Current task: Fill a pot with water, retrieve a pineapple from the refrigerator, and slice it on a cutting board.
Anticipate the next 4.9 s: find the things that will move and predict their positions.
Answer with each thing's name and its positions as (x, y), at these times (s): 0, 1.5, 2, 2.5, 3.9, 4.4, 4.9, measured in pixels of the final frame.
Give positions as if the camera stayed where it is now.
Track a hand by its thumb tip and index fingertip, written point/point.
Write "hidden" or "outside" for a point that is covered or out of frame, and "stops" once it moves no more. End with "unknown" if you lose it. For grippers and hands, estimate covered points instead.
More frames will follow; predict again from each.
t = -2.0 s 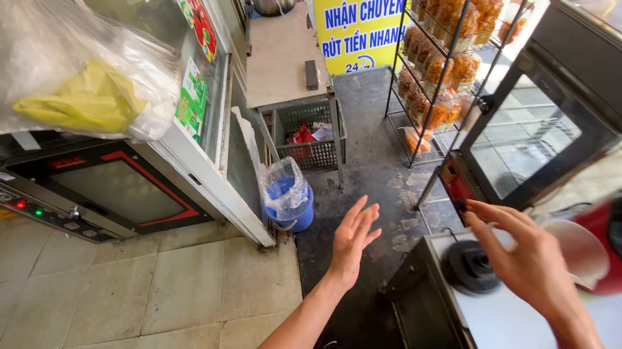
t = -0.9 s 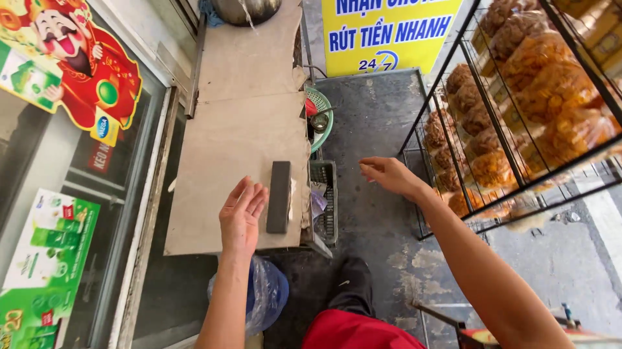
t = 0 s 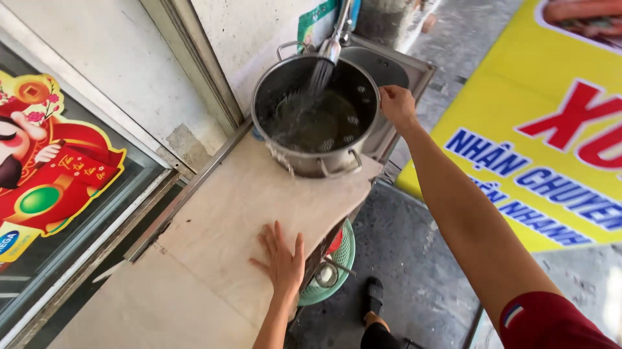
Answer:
left hand: (301, 236)/(273, 223) (324, 228)/(282, 216) (308, 229)/(272, 219) (281, 223)/(268, 212) (304, 137)/(299, 140) (307, 128)/(301, 131) (300, 144)/(292, 149)
right hand: (380, 88)/(377, 89) (371, 80)/(368, 78) (372, 175)/(368, 168) (337, 219)/(330, 214) (379, 100)/(379, 90) (380, 107)/(393, 78) (380, 111)/(393, 79)

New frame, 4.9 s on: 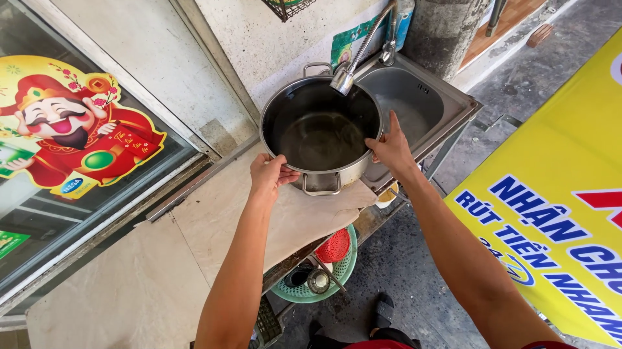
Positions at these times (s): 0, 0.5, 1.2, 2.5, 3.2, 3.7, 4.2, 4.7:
stainless steel pot with two handles: (322, 131) (320, 131) (320, 129) (328, 126) (300, 142) (209, 201) (141, 257) (106, 276)
left hand: (283, 157)/(275, 160) (281, 164)/(276, 166) (279, 162)/(281, 171) (316, 183)/(325, 188) (241, 232)/(255, 227) (88, 324)/(120, 310) outside outside
right hand: (368, 142)/(395, 111) (362, 144)/(385, 116) (352, 70)/(364, 67) (310, 57)/(311, 68) (291, 63)/(298, 71) (206, 123)/(212, 131) (139, 176)/(147, 186) (157, 192)/(169, 194)

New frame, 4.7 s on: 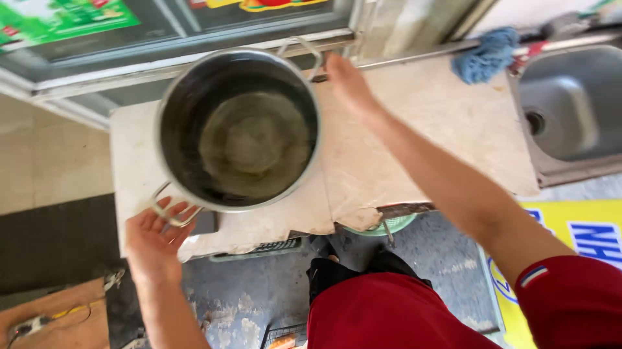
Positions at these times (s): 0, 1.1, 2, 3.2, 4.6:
left hand: (138, 214)/(166, 201) (302, 244)/(305, 236) (331, 230)/(317, 204) (334, 228)/(319, 202) (343, 211)/(322, 195)
right hand: (329, 62)/(329, 71) (563, 130)/(561, 131) (380, 166)/(377, 137) (439, 109)/(450, 86) (578, 97)/(565, 85)

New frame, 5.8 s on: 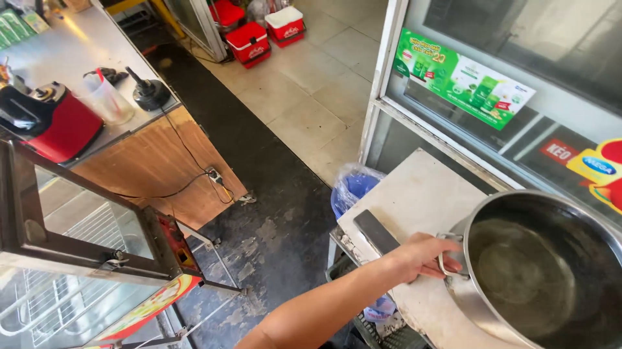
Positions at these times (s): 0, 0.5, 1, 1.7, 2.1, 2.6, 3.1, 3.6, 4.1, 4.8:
stainless steel pot with two handles: (539, 271) (543, 263) (521, 233) (305, 76) (250, 22) outside outside outside (246, 6) (245, 13)
left hand: (458, 245)/(458, 253) (468, 255)/(464, 263) (404, 198)/(404, 211) (207, 47)/(224, 58) (181, 12)/(192, 19) outside outside outside (225, 14)/(228, 17) (226, 23)/(229, 25)

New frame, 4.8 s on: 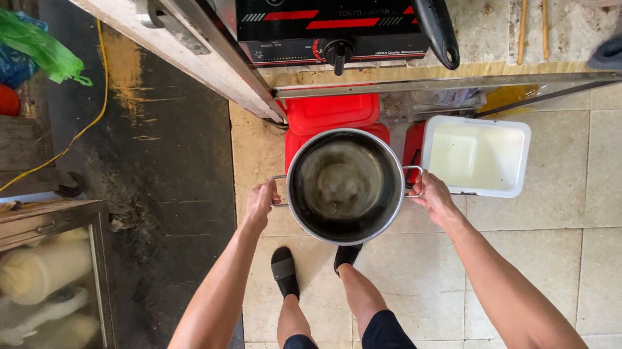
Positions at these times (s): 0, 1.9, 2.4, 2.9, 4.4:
right hand: (425, 171)/(416, 181) (497, 19)/(447, 54) outside/(566, 217) outside outside

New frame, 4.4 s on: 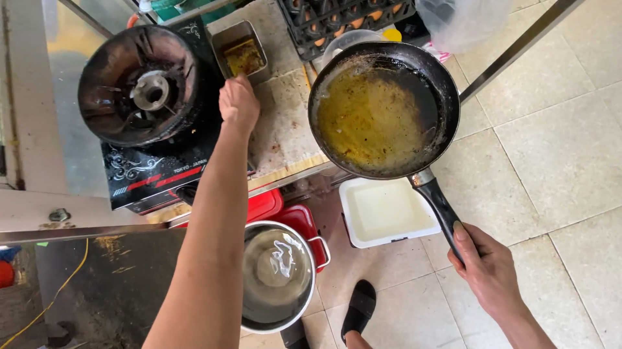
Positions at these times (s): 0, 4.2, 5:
black frying pan: (383, 110) (275, 81) (466, 182)
small rectangular metal container: (240, 54) (271, 112) (271, 112)
right hand: (456, 228)/(443, 236) (346, 190)/(345, 194) outside

